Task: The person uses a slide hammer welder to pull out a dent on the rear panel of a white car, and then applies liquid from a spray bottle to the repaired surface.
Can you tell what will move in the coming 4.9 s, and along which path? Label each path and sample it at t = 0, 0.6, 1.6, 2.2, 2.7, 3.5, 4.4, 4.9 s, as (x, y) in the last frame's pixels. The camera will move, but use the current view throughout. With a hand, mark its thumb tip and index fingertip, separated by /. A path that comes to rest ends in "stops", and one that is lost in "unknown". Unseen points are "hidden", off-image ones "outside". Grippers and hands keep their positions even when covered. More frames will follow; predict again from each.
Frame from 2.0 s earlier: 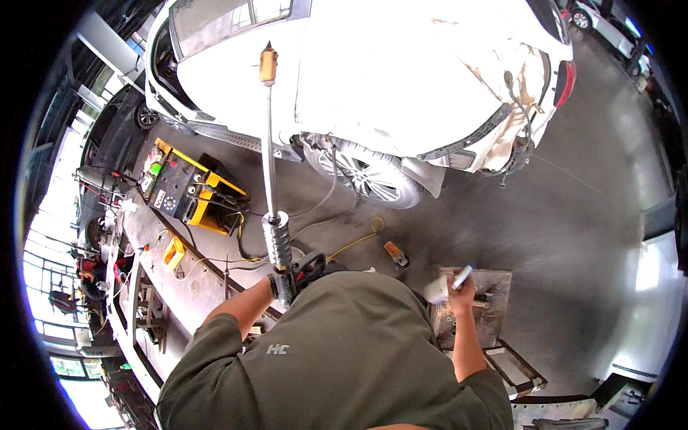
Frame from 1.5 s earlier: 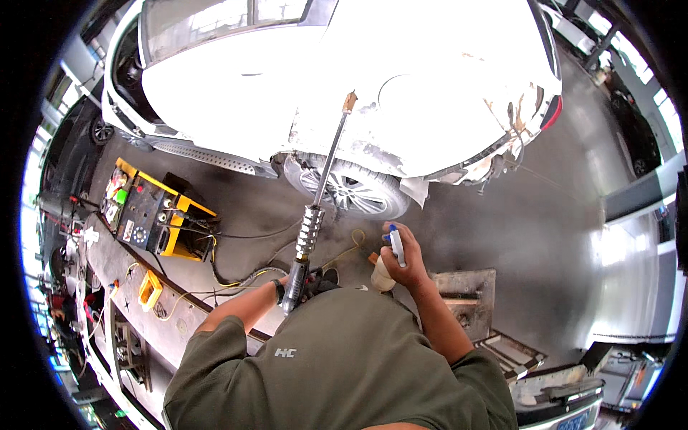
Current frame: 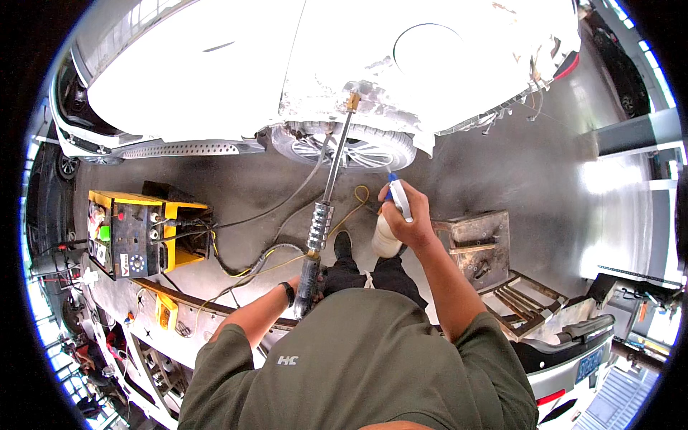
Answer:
slide hammer welding gun: (323, 215) (322, 214) (319, 214) (323, 211) (319, 210) (296, 209) (334, 214) (336, 225)
white spray bottle with blue nozzle: (391, 219) (389, 227) (373, 244) (384, 243) (386, 247) (490, 277) (507, 263) hidden
left hand: (317, 275)/(321, 286) (319, 275)/(321, 288) (314, 272)/(319, 279) (317, 271)/(320, 279) (313, 270)/(317, 279) (302, 260)/(316, 271) (336, 274)/(349, 282) (311, 283)/(316, 289)
right hand: (391, 204)/(386, 200) (390, 212)/(386, 207) (372, 228)/(373, 223) (388, 227)/(386, 219) (386, 231)/(386, 223) (492, 273)/(493, 280) (475, 222)/(474, 215) (339, 150)/(334, 164)

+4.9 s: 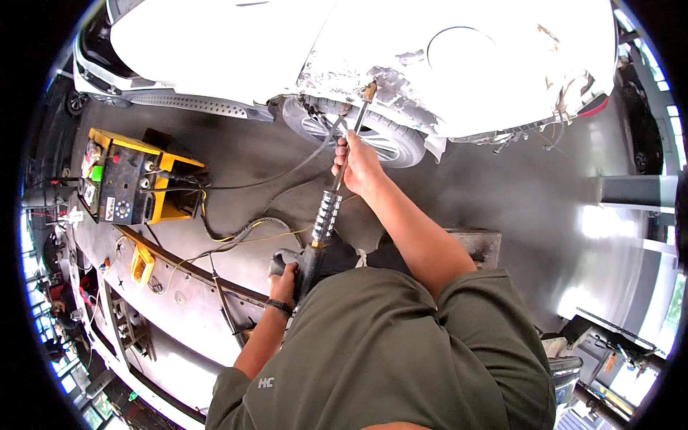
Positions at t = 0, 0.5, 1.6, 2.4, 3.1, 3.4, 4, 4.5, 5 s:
slide hammer welding gun: (330, 205) (319, 209) (337, 210) (327, 206) (320, 220) (331, 207) (329, 205) (331, 208) (325, 214)
left hand: (292, 261)/(296, 268) (256, 296)/(265, 280) (267, 326)/(271, 310) (230, 323)/(236, 310) (228, 350)/(233, 336) (249, 328)/(254, 315) (246, 324)/(255, 310) (245, 323)/(250, 310) (242, 328)/(251, 318)
right hand: (351, 130)/(343, 143) (349, 129)/(339, 144) (350, 122)/(341, 138) (328, 148)/(317, 156) (313, 174)/(309, 181) (321, 162)/(318, 168) (321, 161)/(317, 167) (350, 99)/(336, 102) (318, 169)/(313, 174)

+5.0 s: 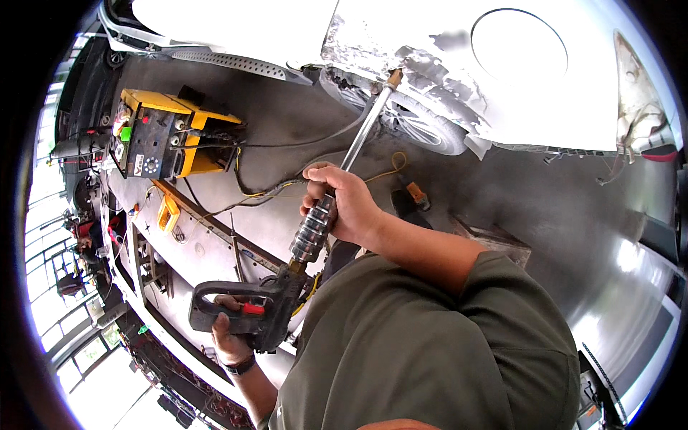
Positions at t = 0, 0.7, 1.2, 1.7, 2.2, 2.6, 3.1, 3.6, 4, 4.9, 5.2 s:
slide hammer welding gun: (317, 220) (319, 215) (320, 214) (310, 225) (322, 216) (322, 213) (324, 214) (316, 238) (330, 216) (324, 216) (319, 217)
left hand: (222, 318)/(234, 306) (227, 314)/(237, 301) (223, 313)/(232, 301) (209, 318)/(221, 306) (229, 315)/(237, 301) (227, 321)/(236, 306) (218, 335)/(227, 314) (194, 346)/(203, 327) (217, 329)/(229, 313) (211, 337)/(221, 314) (199, 329)/(208, 309)
right hand: (314, 171)/(309, 175) (316, 165)/(313, 170) (320, 158)/(314, 161) (313, 170)/(305, 175) (320, 163)/(317, 169) (319, 162)/(316, 168) (333, 138)/(320, 139) (316, 181)/(308, 185) (328, 162)/(322, 166) (369, 87)/(352, 84) (323, 149)/(321, 158)

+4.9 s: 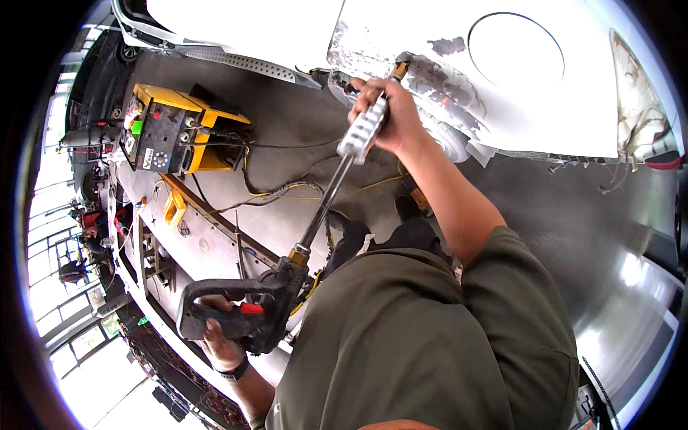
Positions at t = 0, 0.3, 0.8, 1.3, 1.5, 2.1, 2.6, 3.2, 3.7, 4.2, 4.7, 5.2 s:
slide hammer welding gun: (319, 213) (314, 213) (300, 227) (317, 214) (318, 211) (318, 206) (306, 218) (311, 204) (312, 202) (305, 229) (321, 214) (323, 204)
left hand: (205, 322)/(218, 302) (195, 313)/(205, 297) (170, 323)/(185, 302) (192, 323)/(209, 299) (194, 322)/(209, 294) (178, 320)/(198, 294) (162, 329)/(176, 299) (168, 321)/(188, 289) (162, 320)/(178, 283) (167, 340)/(182, 305) (182, 326)/(212, 300) (158, 326)/(192, 298)
right hand: (368, 91)/(352, 88) (321, 149)/(318, 157) (306, 168)/(302, 177) (316, 160)/(308, 168) (316, 158)/(309, 166) (377, 79)/(366, 82) (308, 162)/(299, 167) (312, 150)/(303, 155) (381, 75)/(369, 74) (305, 172)/(298, 180) (320, 155)/(313, 164) (378, 78)/(360, 79)

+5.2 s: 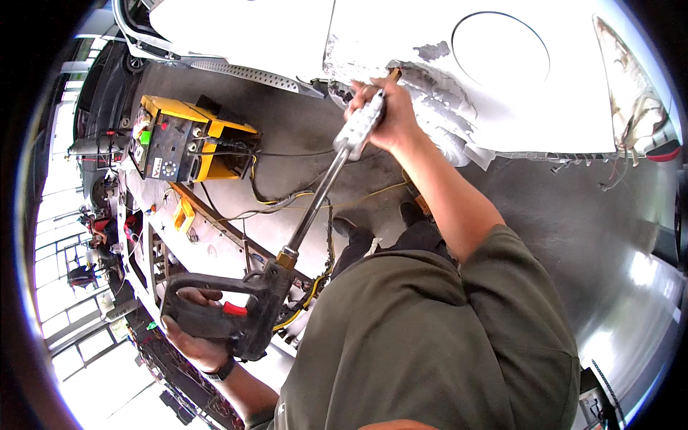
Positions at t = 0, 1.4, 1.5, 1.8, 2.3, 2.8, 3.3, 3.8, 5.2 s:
slide hammer welding gun: (312, 211) (304, 214) (304, 214) (306, 214) (306, 212) (300, 209) (311, 230) (332, 234) (324, 232)
left hand: (161, 322)/(194, 298) (153, 328)/(189, 305) (153, 328)/(190, 305) (154, 325)/(190, 301) (145, 323)/(184, 300) (131, 311)/(169, 294) (190, 296)/(216, 288) (297, 298)/(298, 304) (265, 303)/(291, 303)
right hand: (363, 88)/(347, 91) (301, 161)/(296, 167) (300, 162)/(296, 166) (303, 160)/(297, 165) (351, 103)/(341, 106) (357, 95)/(339, 93) (314, 179)/(305, 189) (326, 184)/(322, 200) (351, 110)/(342, 116)

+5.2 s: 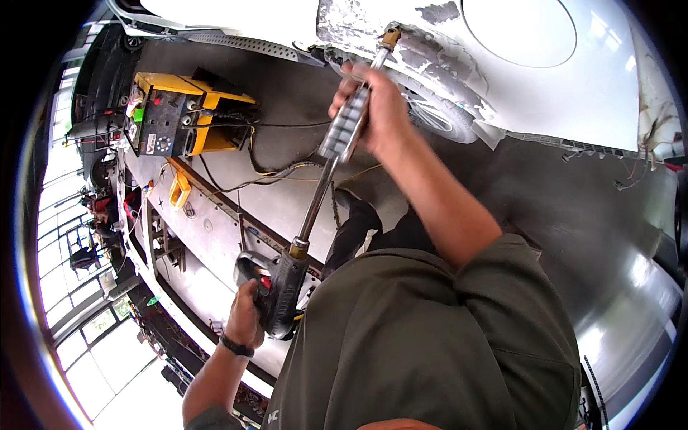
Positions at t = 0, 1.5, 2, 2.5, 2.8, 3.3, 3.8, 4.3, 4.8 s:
left hand: (251, 280)/(279, 281) (227, 313)/(226, 283) (221, 323)/(216, 290) (224, 317)/(220, 287) (226, 320)/(217, 286) (228, 315)/(220, 290) (231, 314)/(224, 287) (231, 316)/(228, 288) (222, 308)/(217, 281)
right hand: (350, 72)/(340, 79) (363, 69)/(345, 70) (311, 157)/(304, 162) (314, 150)/(308, 156) (313, 149)/(305, 154) (379, 54)/(362, 54) (318, 157)/(314, 159) (317, 152)/(310, 153) (363, 76)/(351, 77)

